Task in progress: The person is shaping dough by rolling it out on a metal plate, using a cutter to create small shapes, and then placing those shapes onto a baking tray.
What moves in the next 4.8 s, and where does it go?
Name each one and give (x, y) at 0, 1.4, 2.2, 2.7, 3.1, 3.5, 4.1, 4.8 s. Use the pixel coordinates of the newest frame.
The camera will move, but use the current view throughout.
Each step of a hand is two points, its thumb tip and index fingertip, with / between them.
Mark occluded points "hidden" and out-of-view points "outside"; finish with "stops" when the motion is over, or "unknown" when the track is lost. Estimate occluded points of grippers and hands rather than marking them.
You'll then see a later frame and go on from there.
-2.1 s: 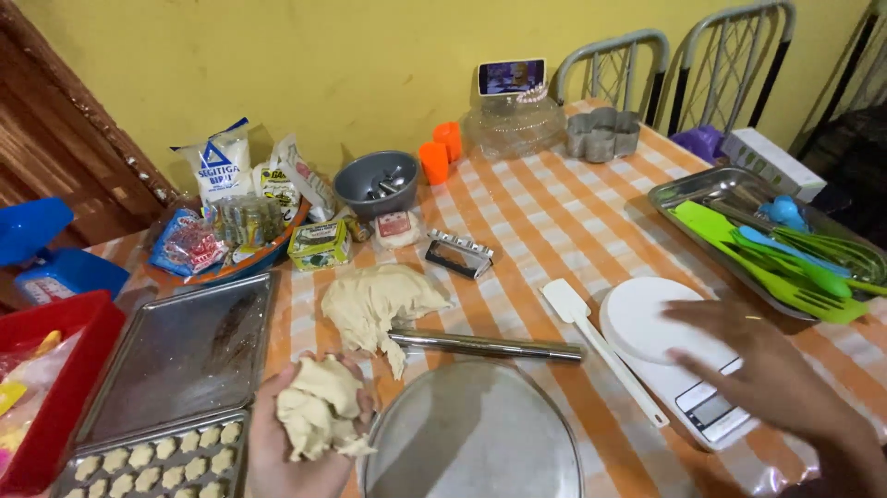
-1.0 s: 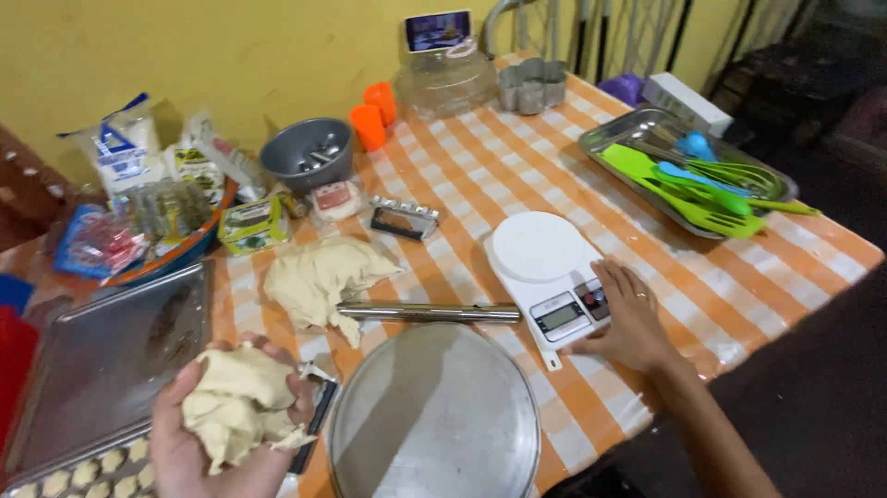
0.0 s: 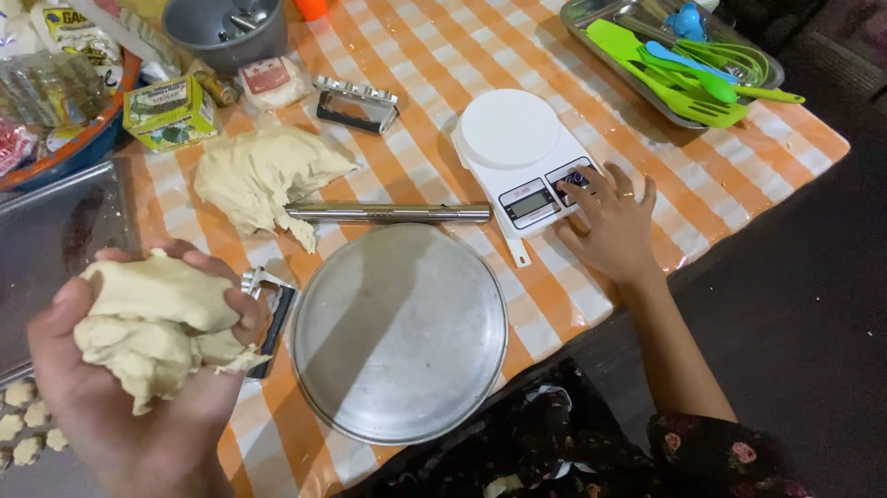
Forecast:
fist-sized lump of dough: (155, 325) (204, 320) (216, 318) (337, 279) (421, 276) (548, 92) (566, 81) (567, 84)
white spatula: (507, 232) (507, 232) (507, 232) (507, 232) (507, 232) (507, 232) (499, 202) (438, 143)
left hand: (90, 284)/(115, 265) (144, 278)/(172, 261) (155, 279)/(179, 259) (311, 248)/(327, 228) (339, 252)/(374, 209) (472, 314)/(475, 271) (524, 237)/(522, 242) (435, 197)/(453, 189)
right hand: (560, 218)/(562, 185) (568, 207)/(566, 189) (573, 199)/(574, 205) (542, 228)/(558, 204) (415, 322)/(388, 248) (537, 80)/(555, 67) (572, 55)/(574, 55) (568, 61)/(580, 55)

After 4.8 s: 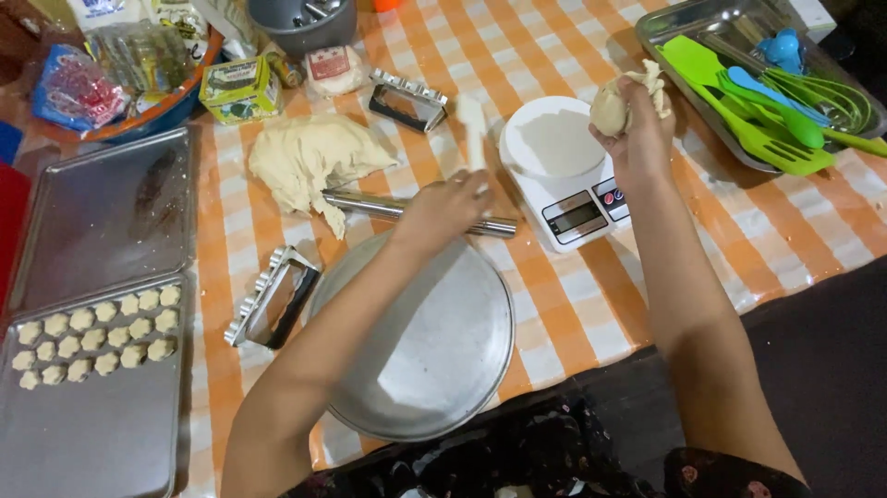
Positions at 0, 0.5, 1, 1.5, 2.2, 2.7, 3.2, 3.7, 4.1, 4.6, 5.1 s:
fist-sized lump of dough: (621, 105) (597, 107) (553, 127) (538, 136) stops
white spatula: (475, 149) (456, 145) stops
left hand: (462, 204)/(480, 199) (398, 275)/(410, 264) (344, 275)/(349, 275) (348, 279)/(350, 282) (350, 277)/(353, 280) (349, 277)/(355, 280) (291, 213)/(289, 198) (290, 185)/(296, 184) (265, 178)/(289, 160) (303, 181)/(313, 152) (290, 185)/(292, 180)
right hand: (621, 83)/(639, 77) (575, 106)/(597, 82) (574, 116)/(566, 81) (756, 92)/(767, 50) (642, 87)/(626, 100) (625, 92)/(608, 114) (602, 105)/(599, 119) (604, 100)/(606, 114) (593, 115)/(603, 114) (589, 130)/(602, 119) (590, 131)/(599, 121)

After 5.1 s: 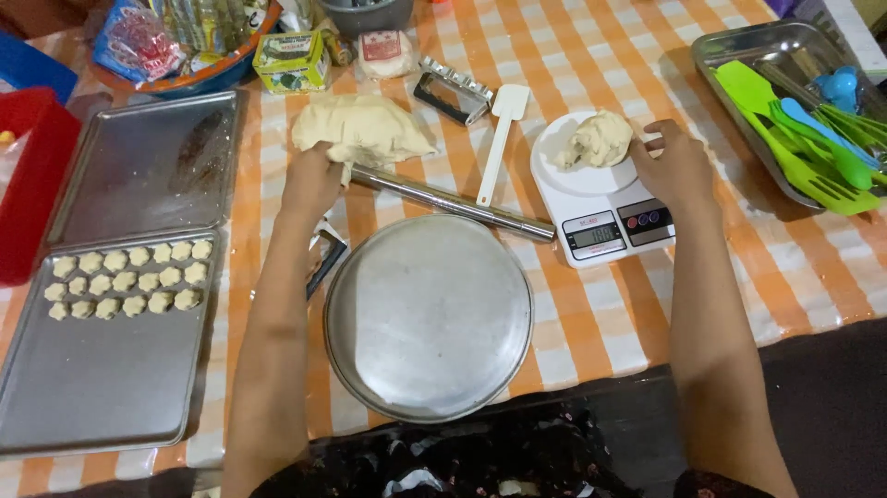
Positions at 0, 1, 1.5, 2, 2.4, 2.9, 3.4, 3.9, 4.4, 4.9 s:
small torn piece of dough: (344, 158) (212, 107) (433, 182) (497, 199) (637, 105) (611, 135) (595, 144) hidden hidden hidden
left hand: (333, 159)/(334, 155) (220, 111)/(219, 88) (428, 188)/(427, 159) (495, 226)/(493, 191) (482, 212)/(475, 145) (322, 197)/(307, 150) (349, 205)/(325, 158) (342, 205)/(330, 169) (360, 196)/(352, 214) (346, 189)/(356, 206)
right hand: (637, 143)/(647, 134) (634, 144)/(649, 135) (572, 142)/(579, 132) (499, 217)/(505, 182) (643, 117)/(670, 100) (599, 139)/(607, 126) (571, 159)/(609, 130) (698, 119)/(713, 87) (752, 115)/(752, 90) (745, 115)/(743, 89)

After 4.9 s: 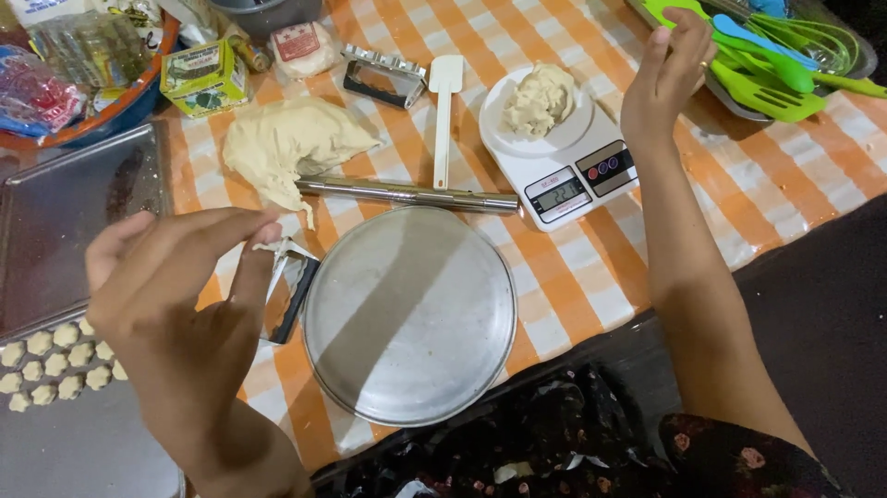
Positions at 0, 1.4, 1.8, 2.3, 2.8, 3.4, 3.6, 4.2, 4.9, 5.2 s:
left hand: (256, 214)/(270, 230) (500, 134)/(514, 109) (510, 134)/(508, 121) (507, 130)/(509, 115) (495, 118)/(503, 86) (244, 133)/(253, 121) (238, 181)/(248, 155) (439, 146)/(442, 122) (498, 144)/(509, 119) (500, 146)/(503, 143)
right hand: (667, 42)/(662, 14) (528, 122)/(522, 113) (530, 132)/(528, 125) (575, 118)/(577, 114) (518, 129)/(535, 56) (541, 108)/(555, 71) (542, 108)/(549, 74) (566, 93)/(551, 82) (512, 130)/(511, 119) (510, 131)/(512, 127)

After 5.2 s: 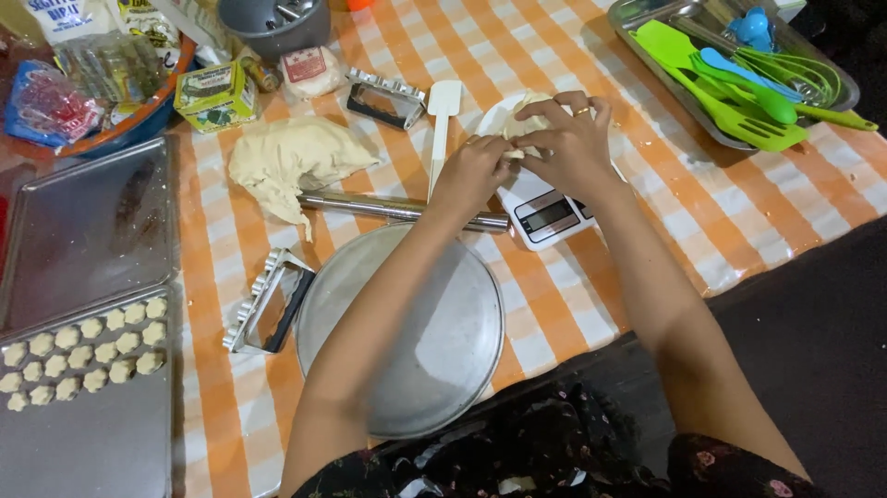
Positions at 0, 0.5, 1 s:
small pinch of dough: (510, 155) (508, 170) (317, 133)
left hand: (502, 163)/(505, 160) (502, 188)/(513, 172) (339, 122)/(323, 96)
right hand: (512, 149)/(513, 145) (530, 146)/(514, 146) (527, 155)/(520, 139)

